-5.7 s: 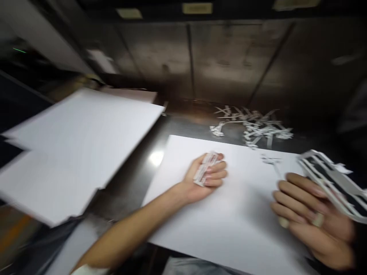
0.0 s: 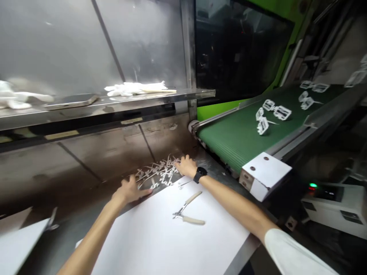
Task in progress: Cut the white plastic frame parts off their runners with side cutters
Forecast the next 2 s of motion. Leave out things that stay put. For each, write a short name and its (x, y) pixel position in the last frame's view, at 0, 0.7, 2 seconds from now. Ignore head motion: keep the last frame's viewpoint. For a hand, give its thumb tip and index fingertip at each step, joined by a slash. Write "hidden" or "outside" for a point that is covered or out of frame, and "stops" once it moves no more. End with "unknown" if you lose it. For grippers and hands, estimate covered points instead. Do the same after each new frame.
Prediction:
left hand: (152, 188)/(135, 175) (149, 181)/(145, 174) (159, 180)/(157, 172)
right hand: (175, 164)/(180, 159) (175, 162)/(180, 158) (165, 184)/(160, 166)

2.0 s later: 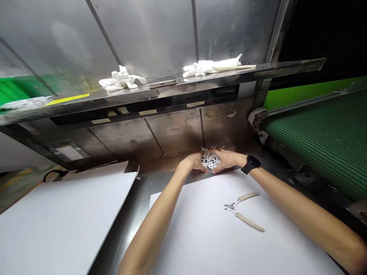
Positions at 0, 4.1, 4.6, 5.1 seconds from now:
small bunch of white runner scraps: hidden hidden (214, 161) (197, 159)

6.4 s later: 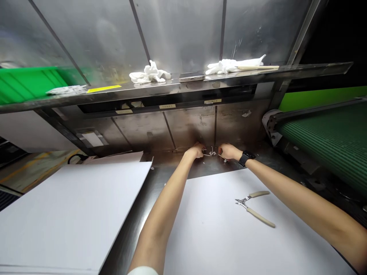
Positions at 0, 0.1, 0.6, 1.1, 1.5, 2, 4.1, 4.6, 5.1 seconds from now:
small bunch of white runner scraps: (212, 154) (212, 153) (209, 150) (207, 151) (203, 151) (203, 145) hidden hidden hidden
pair of white plastic frames on a runner: outside outside outside outside outside outside outside outside (272, 140)
left hand: (208, 152)/(206, 149) (208, 153)/(206, 151) (206, 153)/(204, 151) (204, 155)/(201, 152) (203, 156)/(199, 153) (206, 154)/(203, 153) unknown
right hand: (217, 156)/(219, 153) (214, 153)/(216, 150) (214, 150)/(215, 146) (214, 154)/(217, 152) (208, 155)/(208, 152) (205, 147)/(207, 148) unknown

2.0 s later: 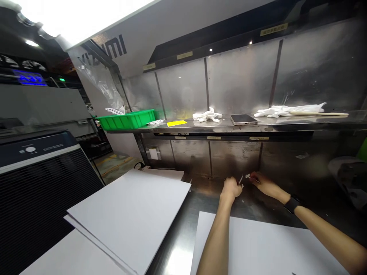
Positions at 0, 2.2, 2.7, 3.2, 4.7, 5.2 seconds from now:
side cutters with beige handles: outside outside outside outside (351, 233) hidden
pair of white plastic frames on a runner: hidden hidden outside (361, 207) (254, 222) (269, 214)

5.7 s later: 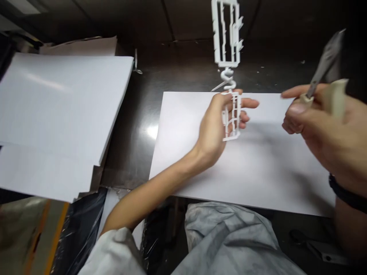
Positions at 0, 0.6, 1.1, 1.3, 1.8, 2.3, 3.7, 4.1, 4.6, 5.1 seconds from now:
side cutters with beige handles: hidden (280, 113) (288, 113) (289, 114) (287, 109) (288, 105) (271, 122) (362, 75) (316, 93) (324, 89)
pair of white plastic frames on a runner: (228, 79) (229, 98) (212, 77) (216, 77) (224, 83) (226, 86) (230, 91) (251, 139) (243, 139) (233, 97)
left hand: (232, 92)/(243, 93) (223, 101)/(246, 108) (206, 81)/(232, 79) (209, 81)/(238, 77) (222, 87)/(249, 77) (222, 89)/(249, 83) (224, 94)/(253, 87) (245, 116)/(259, 155) (231, 107)/(247, 159) (244, 105)/(253, 103)

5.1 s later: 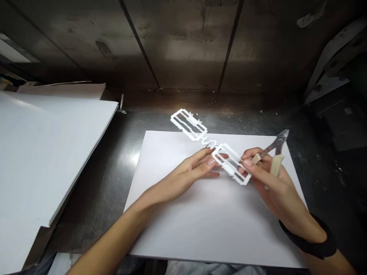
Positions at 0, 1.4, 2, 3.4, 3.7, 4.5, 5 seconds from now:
side cutters with beige handles: (274, 153) (246, 158) (270, 154) (248, 161) (247, 158) (262, 171) (249, 179)
pair of white plastic frames on a runner: (210, 143) (213, 156) (211, 159) (200, 158) (194, 152) (211, 144) (227, 151)
left hand: (216, 159)/(226, 153) (227, 175)/(218, 176) (210, 166)/(229, 174) (195, 144)/(220, 168) (195, 150)/(207, 161) (220, 165)/(217, 168) (223, 173)/(229, 177)
right hand: (244, 159)/(244, 159) (233, 162)/(227, 165) (250, 156)/(243, 165) (233, 163)/(229, 169) (232, 162)/(229, 163) (242, 167)/(250, 181) (236, 181)/(250, 188)

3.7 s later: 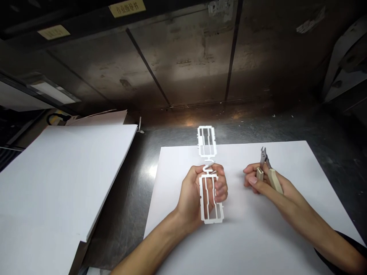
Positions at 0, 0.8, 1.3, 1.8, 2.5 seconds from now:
side cutters with beige handles: (266, 169) (285, 184) (271, 192) (266, 191) (267, 199)
pair of white plastic frames on a runner: (208, 166) (224, 158) (242, 164) (245, 172) (248, 177)
left hand: (209, 164)/(223, 175) (236, 179)/(234, 182) (240, 188)/(248, 191) (243, 191)/(248, 203) (244, 200)/(247, 209)
right hand: (249, 174)/(246, 174) (260, 179)/(273, 195) (257, 195)/(274, 203) (260, 198)/(256, 199) (252, 204)/(252, 210)

